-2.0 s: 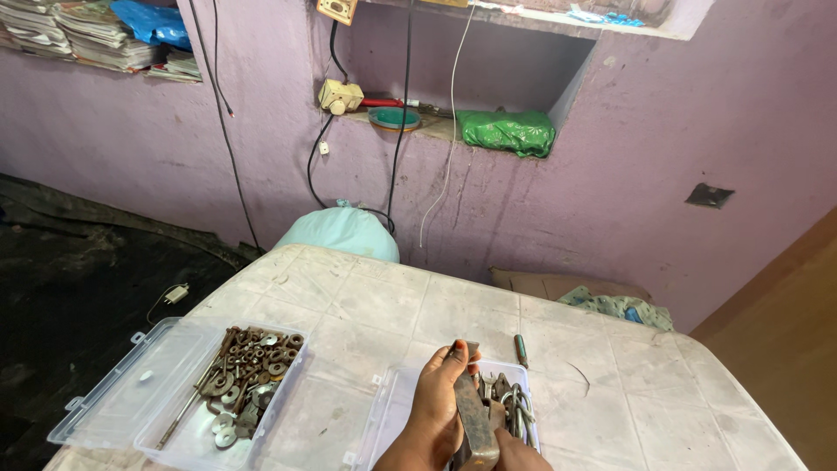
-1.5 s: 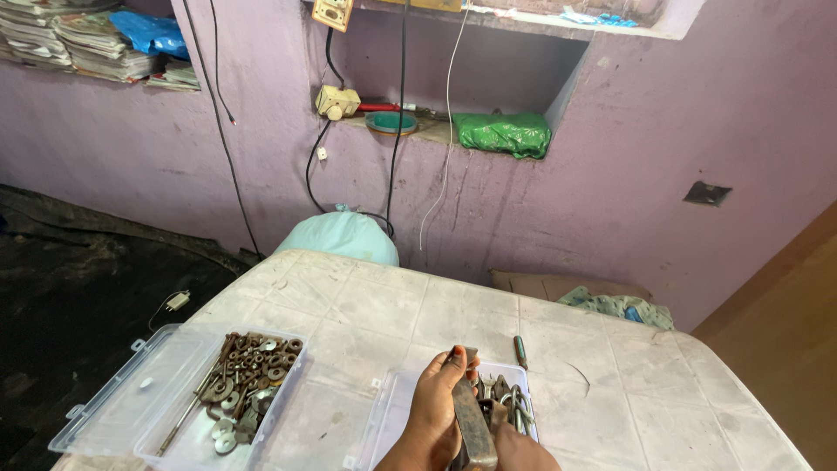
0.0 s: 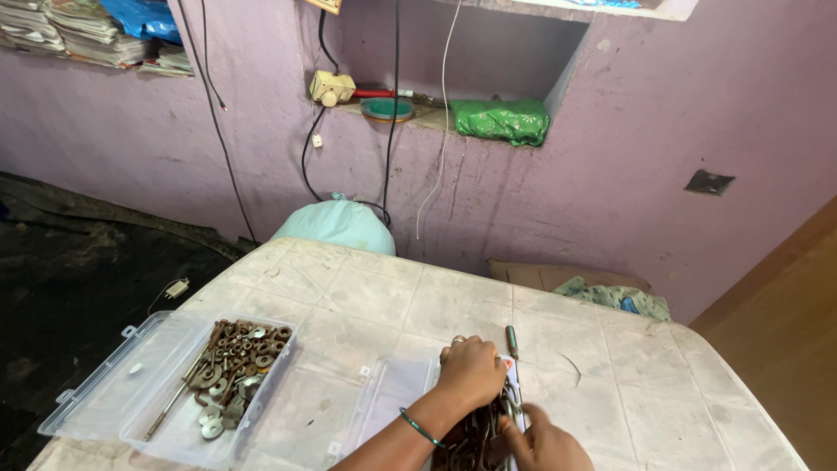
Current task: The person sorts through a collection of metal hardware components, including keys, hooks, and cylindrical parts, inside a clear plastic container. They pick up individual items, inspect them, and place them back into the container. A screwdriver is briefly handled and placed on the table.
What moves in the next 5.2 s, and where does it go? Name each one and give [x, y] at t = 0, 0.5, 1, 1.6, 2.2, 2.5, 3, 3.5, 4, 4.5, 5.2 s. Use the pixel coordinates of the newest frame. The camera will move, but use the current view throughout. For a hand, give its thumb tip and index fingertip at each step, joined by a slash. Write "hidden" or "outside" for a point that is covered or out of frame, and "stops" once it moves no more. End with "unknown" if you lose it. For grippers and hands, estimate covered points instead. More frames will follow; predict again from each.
green-handled screwdriver: [514, 358] [514, 358] [514, 358] [514, 358] [514, 358] [514, 358] [514, 358] [514, 358] [510, 345] [563, 386] [672, 413]
rusty tubular socket wrench: hidden hidden hidden [444, 407] [444, 410] [451, 399] [442, 411] [454, 398] [466, 385] stops
left hand: [507, 365]/[494, 367] [504, 394]/[498, 377] [501, 404]/[493, 389] [463, 372]/[451, 356] [453, 374]/[449, 358] [456, 364]/[451, 353] [452, 362]/[447, 355] [487, 358]/[480, 348] [571, 376]/[540, 358] [573, 385]/[572, 384] [655, 428]/[660, 416]
right hand: [507, 426]/[525, 410] [504, 447]/[519, 410] [497, 453]/[516, 423] [438, 456]/[443, 420] [415, 470]/[432, 428] [439, 462]/[450, 423] [436, 451]/[448, 432] [547, 412]/[550, 408] [524, 439]/[530, 434] [538, 436]/[540, 440] [719, 429]/[698, 425]

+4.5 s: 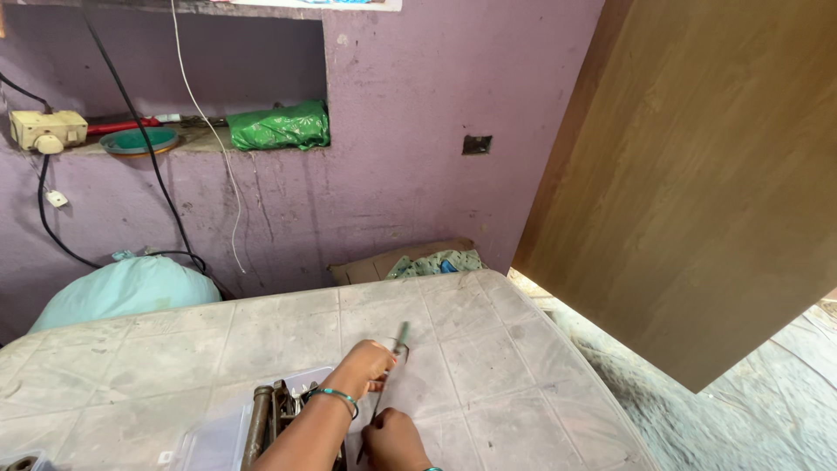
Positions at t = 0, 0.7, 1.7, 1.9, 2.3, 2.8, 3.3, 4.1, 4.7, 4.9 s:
green-handled screwdriver: [390, 369] [470, 356] [551, 396] [552, 400] [549, 402] [550, 401] [555, 409] [540, 385] stops
left hand: [396, 364]/[397, 364] [456, 376]/[460, 363] [481, 444]/[489, 443] [484, 451]/[485, 443] [478, 456]/[477, 440] [479, 456]/[476, 436] [492, 463]/[482, 441] [503, 460]/[511, 465] outside/[520, 465] outside/[516, 458]
right hand: [372, 427]/[376, 429] [502, 354]/[492, 357] [611, 364]/[603, 347] [607, 363]/[602, 346] [608, 373]/[602, 355] [607, 373]/[599, 353] [618, 381]/[615, 363] [567, 383]/[548, 366] [545, 380]/[544, 373] [540, 377]/[539, 373]

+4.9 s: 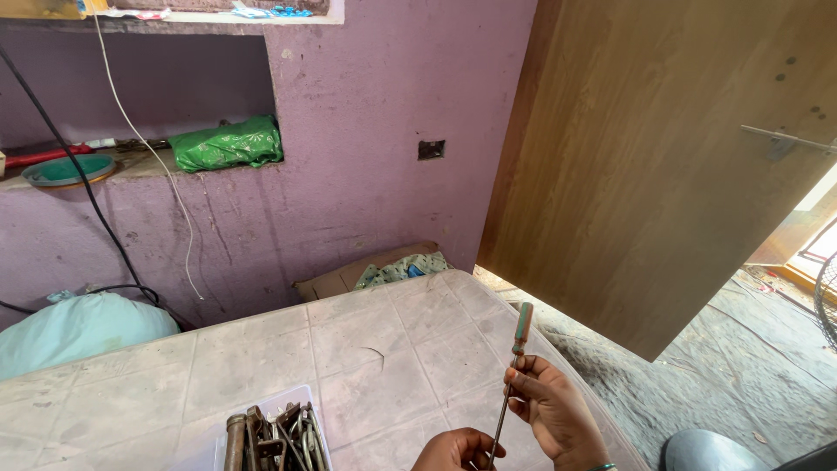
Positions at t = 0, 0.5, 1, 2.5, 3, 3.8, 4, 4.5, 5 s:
green-handled screwdriver: [510, 379] [501, 379] [481, 368] [464, 358] [437, 366] [241, 438] [226, 457] outside [216, 470]
left hand: [492, 466]/[497, 452] [492, 467]/[498, 452] [478, 463]/[483, 446] [457, 459]/[461, 435] [446, 466]/[443, 439] [253, 468]/[247, 460] outside/[232, 453] outside/[235, 450] outside
right hand: [512, 370]/[511, 366] [500, 373]/[499, 379] [485, 378]/[476, 380] [455, 377]/[463, 386] [437, 384]/[437, 388] [277, 458]/[281, 459] outside outside [320, 458]/[340, 430]

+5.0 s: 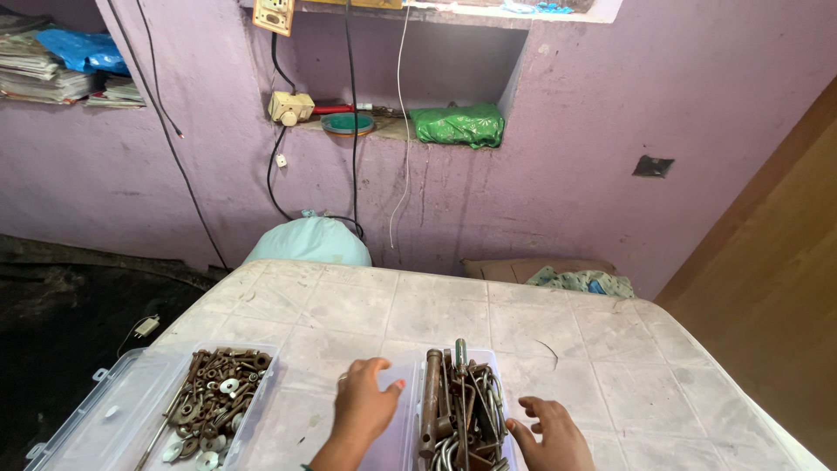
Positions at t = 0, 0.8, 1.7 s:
left hand: [401, 384]/[386, 367] [347, 376]/[350, 386] [492, 436]/[489, 409]
right hand: [508, 418]/[523, 402] [513, 423]/[508, 417] [543, 409]/[525, 404]

